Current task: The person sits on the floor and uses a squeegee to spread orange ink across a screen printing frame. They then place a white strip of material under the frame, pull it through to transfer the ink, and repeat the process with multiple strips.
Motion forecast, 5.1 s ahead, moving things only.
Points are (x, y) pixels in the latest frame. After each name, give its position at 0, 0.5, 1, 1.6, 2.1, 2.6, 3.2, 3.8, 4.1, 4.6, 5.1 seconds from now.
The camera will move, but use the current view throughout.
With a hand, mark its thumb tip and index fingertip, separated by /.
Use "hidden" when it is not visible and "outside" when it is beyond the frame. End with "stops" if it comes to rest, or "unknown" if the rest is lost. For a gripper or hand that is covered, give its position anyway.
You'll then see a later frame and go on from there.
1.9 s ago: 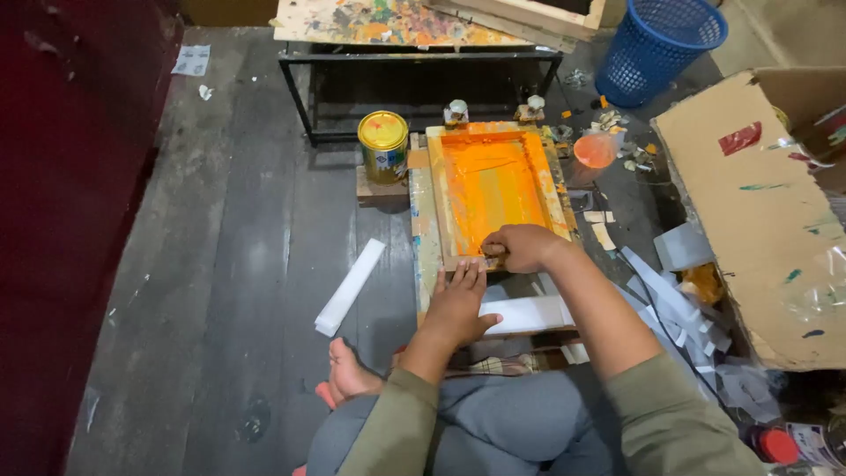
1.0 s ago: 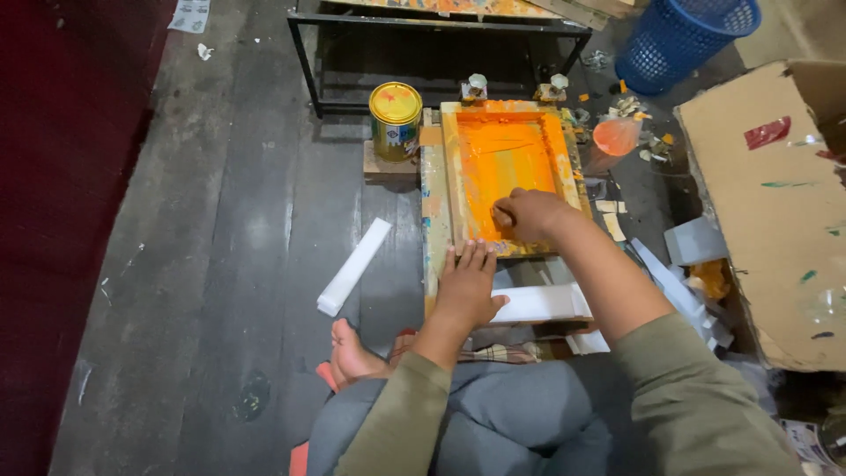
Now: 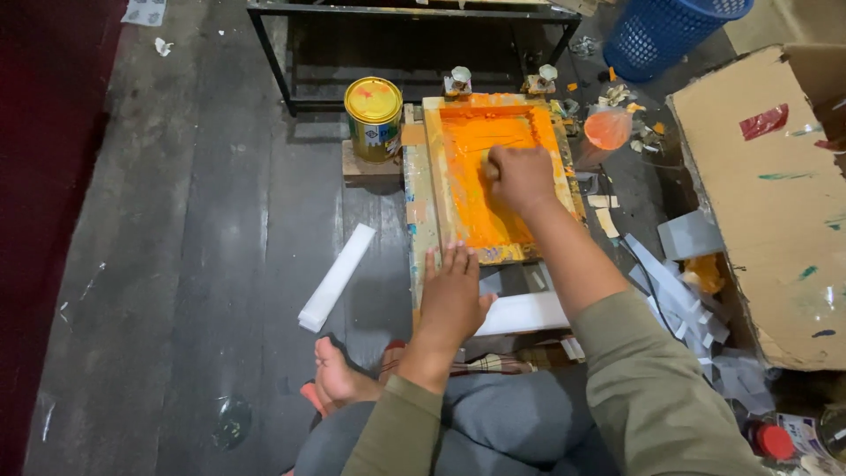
small wooden squeegee: (496, 173) (512, 227) (490, 181) (508, 232) (488, 177) (499, 205) (496, 162) (513, 235) (503, 207) (494, 184) (547, 242)
left hand: (493, 296)/(473, 255) (511, 314)/(498, 269) (490, 291)/(470, 250) (495, 298)/(476, 255) (508, 311)/(493, 265) (491, 293)/(470, 251) (504, 303)/(487, 259) (512, 330)/(494, 268) (505, 328)/(483, 267) (498, 315)/(469, 264) (495, 306)/(466, 257)
right hand: (498, 175)/(496, 172) (530, 233)/(517, 233) (502, 201)/(492, 174) (527, 238)/(511, 241) (502, 190)/(482, 168) (524, 222)/(495, 201) (512, 172)/(494, 154) (533, 245)/(508, 238) (510, 211)/(501, 206) (502, 202)/(490, 173) (558, 257)/(538, 220)

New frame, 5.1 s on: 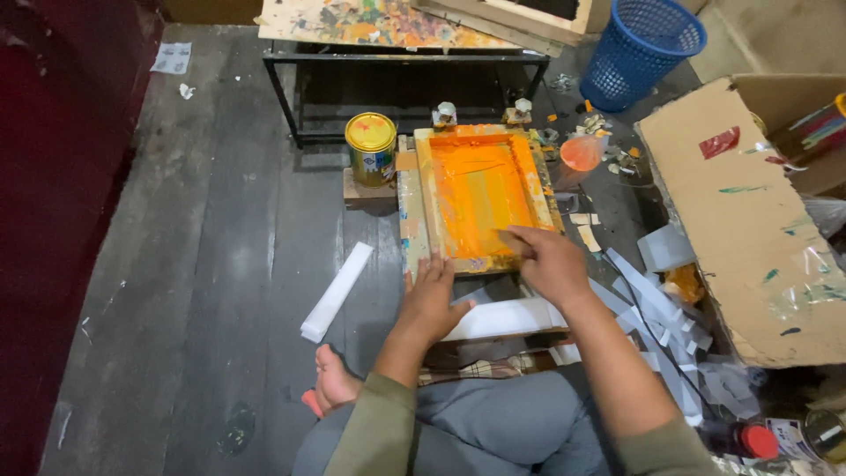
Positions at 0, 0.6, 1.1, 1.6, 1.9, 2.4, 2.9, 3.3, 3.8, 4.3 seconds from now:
small wooden squeegee: (521, 247) (537, 243) (538, 243) (539, 241) (551, 233) (572, 199) (557, 228) (539, 243) stops
wooden screen frame with orange ink: (482, 198) (482, 198) (483, 194) (485, 193) (492, 186) (501, 170) (492, 187) (487, 195) (481, 197) (481, 197)
translucent white strip: hidden hidden hidden hidden (521, 259) (517, 249) (493, 283) (500, 320) (510, 364) (490, 357)
left hand: (473, 304)/(449, 262) (480, 294)/(454, 261) (459, 300)/(443, 274) (457, 305)/(444, 287) (461, 295)/(446, 287) (520, 271)/(502, 249) (467, 313)/(465, 302) (450, 350)/(454, 337) (452, 381)/(451, 368) (432, 374)/(431, 362)
right hand: (530, 260)/(511, 227) (550, 264)/(526, 229) (535, 268)/(537, 216) (541, 262)/(535, 223) (548, 252)/(551, 215) (554, 226)/(589, 192) (549, 255)/(567, 213) (537, 268)/(543, 229) (558, 344)/(550, 345) (538, 342)/(535, 340)

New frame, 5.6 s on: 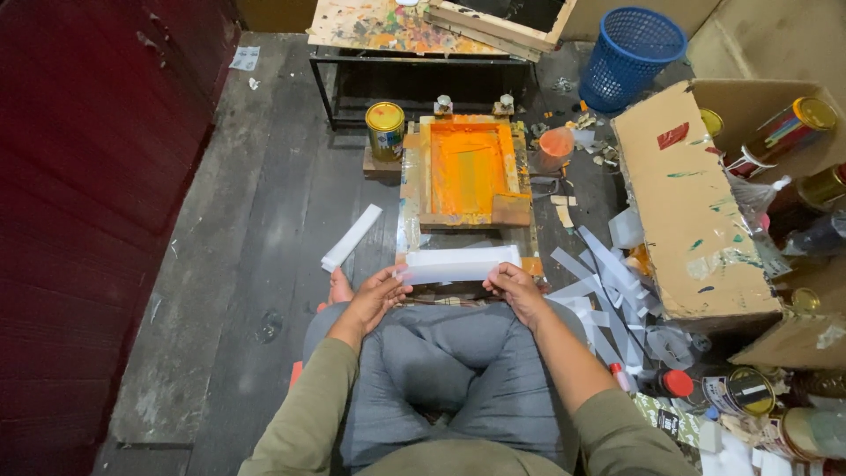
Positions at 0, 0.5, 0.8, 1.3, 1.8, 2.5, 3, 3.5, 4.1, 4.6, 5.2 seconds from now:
translucent white strip: (449, 272) (449, 272) (449, 268) (453, 270) (450, 273) (453, 266) (448, 266) (464, 265) (452, 259) (438, 261) (416, 253)
left hand: (403, 277)/(406, 266) (406, 279)/(409, 267) (408, 274)/(409, 263) (405, 274)/(409, 267) (409, 276)/(414, 274) (421, 281)/(422, 282) (425, 274)/(421, 278) (424, 274)/(423, 274) (411, 258)/(413, 257) (389, 255)/(391, 254) (405, 259)/(406, 261)
right hand: (489, 275)/(490, 274) (487, 276)/(489, 275) (486, 270)/(488, 270) (489, 271)/(486, 266) (452, 274)/(448, 262) (415, 274)/(421, 279) (451, 265)/(447, 262) (459, 265)/(455, 259) (477, 259)/(472, 255) (482, 261)/(481, 249) (464, 263)/(462, 258)

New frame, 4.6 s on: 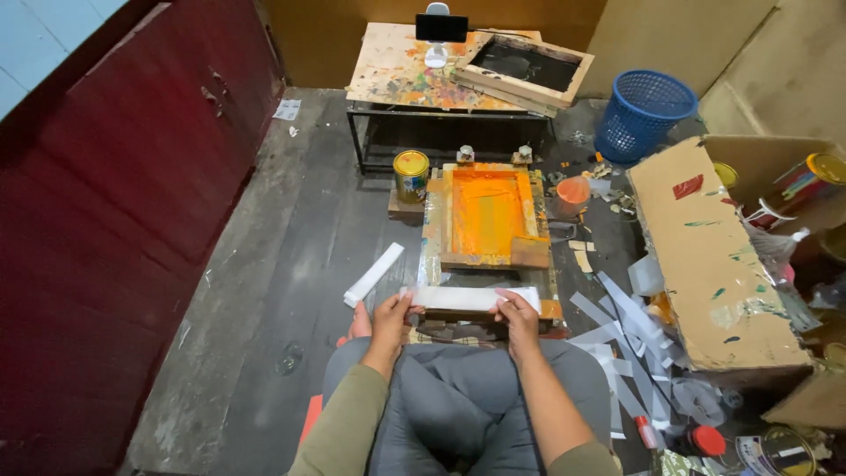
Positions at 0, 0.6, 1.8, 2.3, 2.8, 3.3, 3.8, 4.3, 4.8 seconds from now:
translucent white strip: (456, 299) (435, 291) (427, 295) (449, 288) (450, 288) (452, 289) (458, 288) (460, 286) (454, 277)
right hand: (499, 300)/(498, 289) (481, 302)/(479, 296) (474, 304)/(470, 297) (495, 294)/(491, 289) (493, 291)/(490, 287) (505, 290)/(498, 286) (510, 279)/(504, 285) (493, 286)/(500, 281) (496, 284)/(495, 271)

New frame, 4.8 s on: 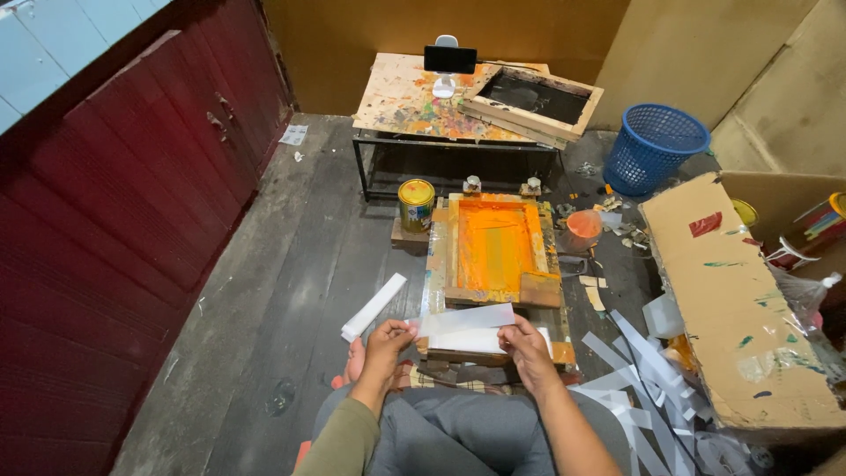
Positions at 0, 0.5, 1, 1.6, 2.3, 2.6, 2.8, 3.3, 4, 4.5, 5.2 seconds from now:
translucent white strip: (460, 319) (480, 344) (486, 345) (487, 344) (484, 339) (480, 335) (477, 331) (461, 318) (440, 318) (416, 330) (427, 328)
left hand: (416, 331)/(410, 326) (432, 343)/(417, 342) (442, 342)/(430, 342) (441, 342)/(430, 342) (438, 337)/(427, 338) (434, 334)/(424, 333) (430, 331)/(420, 328) (417, 322)/(407, 317) (435, 331)/(435, 323) (449, 346)/(440, 330) (436, 327)/(431, 330)
right hand: (505, 329)/(505, 314) (470, 356)/(472, 325) (455, 344)/(449, 336) (461, 339)/(453, 336) (467, 336)/(462, 324) (476, 332)/(471, 318) (481, 327)/(477, 314) (501, 316)/(494, 309) (479, 330)/(479, 317) (450, 348)/(449, 338) (473, 336)/(470, 326)

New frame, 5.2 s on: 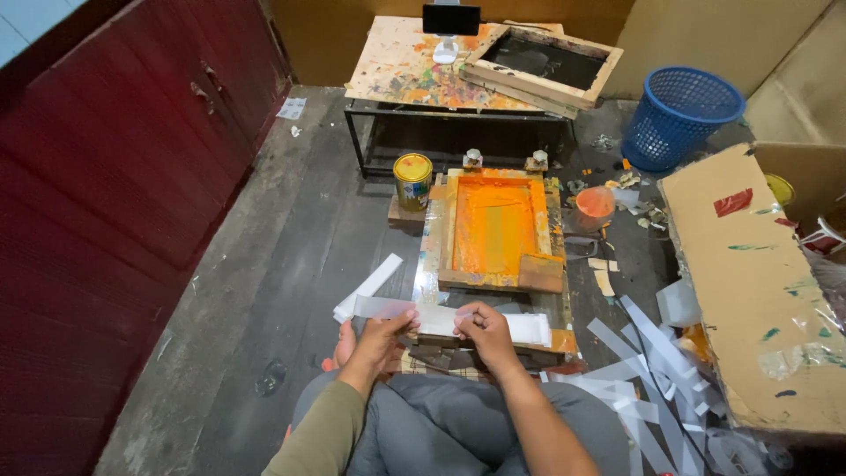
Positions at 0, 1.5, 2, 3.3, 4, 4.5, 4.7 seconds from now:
translucent white strip: (410, 313) (409, 283) (375, 270) (367, 285) stops
left hand: (418, 312)/(416, 315) (344, 298)/(338, 289) (338, 306)/(337, 294) (358, 310)/(325, 298) (445, 344)/(436, 302) (453, 345)/(452, 317) (454, 346)/(454, 323)
right hand: (459, 323)/(456, 312) (445, 288)/(447, 283) (392, 258)/(386, 255) (381, 282)/(373, 258) (507, 341)/(515, 299) (509, 348)/(506, 327) (509, 345)/(507, 328)

